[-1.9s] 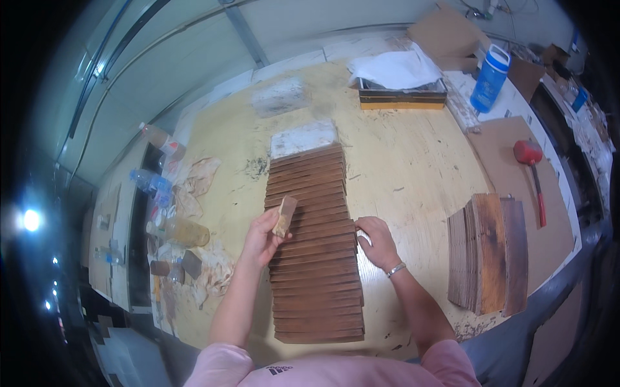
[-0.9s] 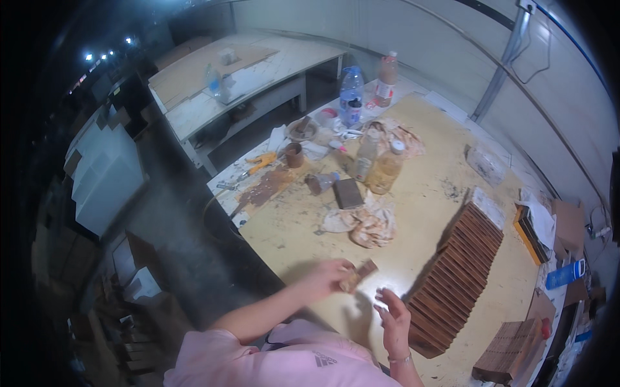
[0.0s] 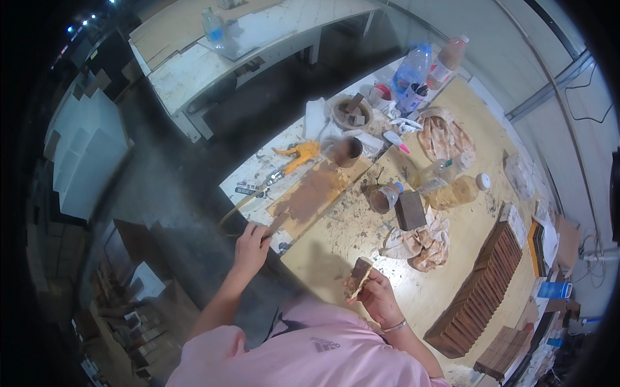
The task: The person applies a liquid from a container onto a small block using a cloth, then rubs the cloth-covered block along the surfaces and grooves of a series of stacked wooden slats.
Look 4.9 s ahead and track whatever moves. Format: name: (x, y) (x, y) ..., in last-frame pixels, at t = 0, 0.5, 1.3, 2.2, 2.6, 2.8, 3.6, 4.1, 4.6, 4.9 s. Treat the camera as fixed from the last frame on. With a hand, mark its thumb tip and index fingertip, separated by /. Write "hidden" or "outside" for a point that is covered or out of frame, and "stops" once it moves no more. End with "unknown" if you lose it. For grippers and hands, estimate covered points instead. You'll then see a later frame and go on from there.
small yellow sponge block with brown-stained face: (358, 278) (361, 276) (370, 275) (366, 277) (370, 275) (371, 275) (344, 239) stops
clear plastic bottle with green and red label: (433, 175) (433, 175) (433, 175) (433, 175) (433, 175) (433, 175) (442, 172) (415, 152) (407, 148) (407, 146)
thin stained scraper blade: (274, 226) (275, 217) (344, 144) (350, 150) (346, 146) (349, 144) (345, 145) stops
left hand: (271, 240)/(268, 232) (255, 225)/(255, 221) (332, 141)/(336, 139) (338, 148)/(342, 145) (335, 140)/(338, 139) (338, 135)/(340, 134) (332, 142)/(331, 142) stops
right hand: (364, 279)/(353, 270) (365, 279)/(354, 270) (374, 280)/(363, 266) (370, 280)/(358, 264) (373, 273)/(359, 261) (373, 273)/(359, 262) (445, 176)/(467, 172) (397, 150)/(404, 135) (368, 148)/(368, 146) (369, 149)/(370, 146)

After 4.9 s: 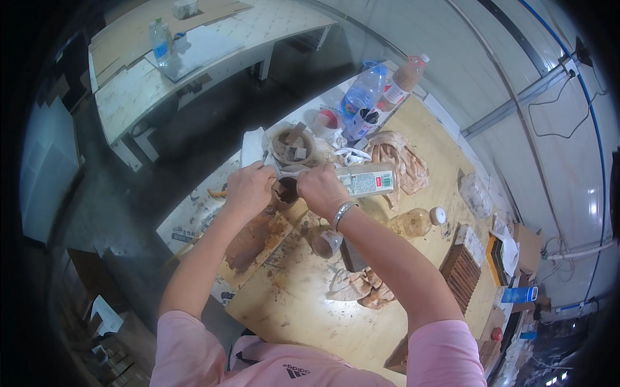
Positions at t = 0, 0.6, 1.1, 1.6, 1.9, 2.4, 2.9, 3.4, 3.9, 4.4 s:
small yellow sponge block with brown-stained face: (286, 283) (286, 283) (286, 283) (286, 283) (286, 283) (286, 283) (286, 283) (285, 283) (284, 282) (309, 293)
clear plastic bottle with green and red label: (354, 181) (353, 178) (351, 178) (353, 180) (352, 181) (370, 179) (389, 184) (394, 187) stops
thin stained scraper blade: (276, 188) hidden hidden hidden hidden hidden hidden (282, 186) (278, 185) (258, 183)
left hand: (271, 179)/(270, 178) (271, 179)/(271, 177) (278, 183)/(280, 183) (277, 183)/(281, 182) (277, 184)/(282, 182) (283, 187)/(284, 183) (279, 188)/(282, 184) (278, 183)/(278, 182) (270, 183)/(271, 183) (257, 177)/(257, 179)
right hand: (311, 186)/(312, 183) (309, 183)/(312, 181) (306, 186)/(309, 183) (305, 189)/(309, 188) (303, 192)/(303, 189) (360, 170)/(373, 157) (392, 169)/(411, 164) (295, 293)/(300, 277) (287, 296)/(296, 277) (310, 305)/(312, 289)

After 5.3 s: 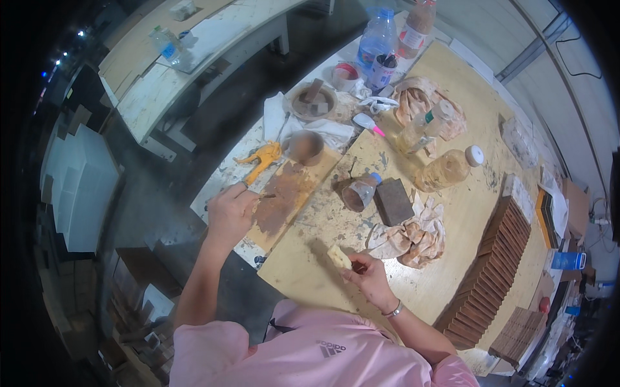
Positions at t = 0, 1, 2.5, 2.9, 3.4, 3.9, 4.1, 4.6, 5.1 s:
small yellow sponge block with brown-stained face: (340, 259) (341, 267) (338, 269) (344, 250) (336, 260) (338, 265) (336, 266) (345, 257) (323, 258)
thin stained scraper blade: (263, 196) (261, 203) (291, 161) (291, 165) (290, 169) (292, 166) (298, 178) (308, 203) (307, 202)
left hand: (252, 201)/(255, 199) (247, 195)/(249, 192) (282, 160)/(284, 160) (292, 208)/(295, 205) (285, 176)/(282, 175) (286, 167)/(277, 167) (302, 182)/(295, 176) (314, 228)/(315, 220) (313, 256)/(322, 248)
right hand: (337, 273)/(340, 260) (341, 274)/(341, 266) (339, 273)/(336, 266) (350, 258)/(341, 248) (344, 265)/(334, 256) (347, 272)/(335, 262) (346, 271)/(332, 261) (352, 262)/(339, 249) (338, 269)/(317, 271)

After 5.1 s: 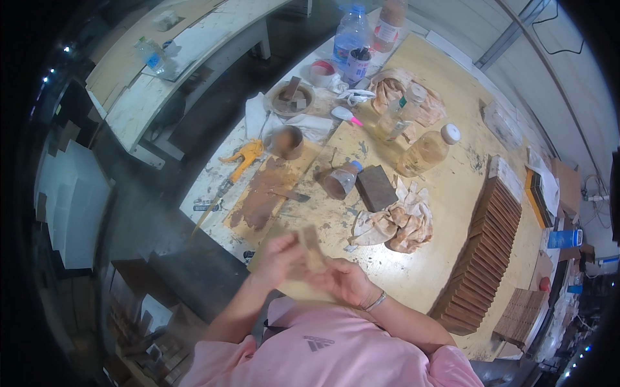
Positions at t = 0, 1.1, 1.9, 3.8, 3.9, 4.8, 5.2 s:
small yellow sponge block with brown-stained face: (311, 249) (249, 204) (253, 205) (243, 203) (246, 205) (239, 207) (259, 216)
left hand: (301, 246)/(309, 238) (245, 211)/(245, 205) (248, 214)/(243, 200) (243, 213)/(236, 216) (243, 215)/(238, 217) (248, 218)/(242, 222) (259, 225)/(251, 228)
right hand: (326, 258)/(305, 261) (337, 267)/(320, 266) (365, 291)/(348, 286) (376, 313)/(367, 311) stops

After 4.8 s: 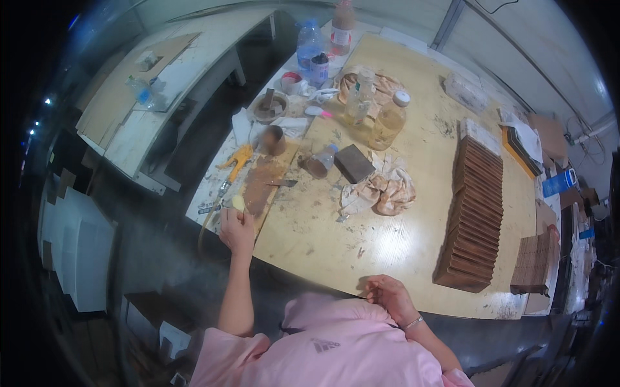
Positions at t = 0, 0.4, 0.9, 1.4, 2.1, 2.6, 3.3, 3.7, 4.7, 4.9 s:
small yellow sponge block with brown-stained face: (238, 205) (257, 210) (246, 203) (290, 194) (409, 239) (445, 257) (467, 248) (474, 250) (490, 254) (484, 246)
left hand: (248, 214)/(243, 218) (259, 219)/(252, 221) (242, 207)/(242, 209) (281, 198)/(288, 192) (403, 241)/(407, 238) (446, 261)/(444, 251) (456, 256)/(472, 244) (463, 258)/(479, 248) (480, 257)/(493, 252) (476, 252)/(488, 246)
right hand: (378, 280)/(370, 281) (378, 279)/(368, 279) (378, 277)/(369, 278) (400, 284)/(391, 294) (514, 284)/(499, 276) (473, 293)/(491, 268) (458, 285)/(483, 253) stops

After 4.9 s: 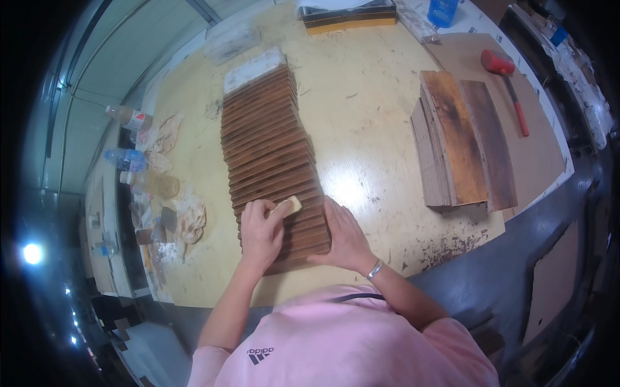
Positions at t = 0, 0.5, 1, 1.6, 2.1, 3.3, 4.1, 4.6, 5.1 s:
small yellow sponge block with brown-stained face: (287, 207) (239, 225) (315, 253) (252, 206) (246, 187) (296, 137) (225, 182) (250, 176) (287, 159)
left hand: (281, 221)/(293, 203) (240, 242)/(243, 223) (300, 267)/(312, 253) (252, 220)/(249, 202) (253, 192)/(250, 179) (292, 151)/(290, 136) (231, 190)/(229, 176) (252, 187)/(252, 171) (281, 175)/(284, 161)
right hand: (312, 257)/(330, 197) (312, 260)/(330, 197) (319, 261)/(332, 202) (323, 261)/(332, 202) (321, 263)/(331, 205) (302, 162)/(310, 138) (328, 172)/(314, 148) stops

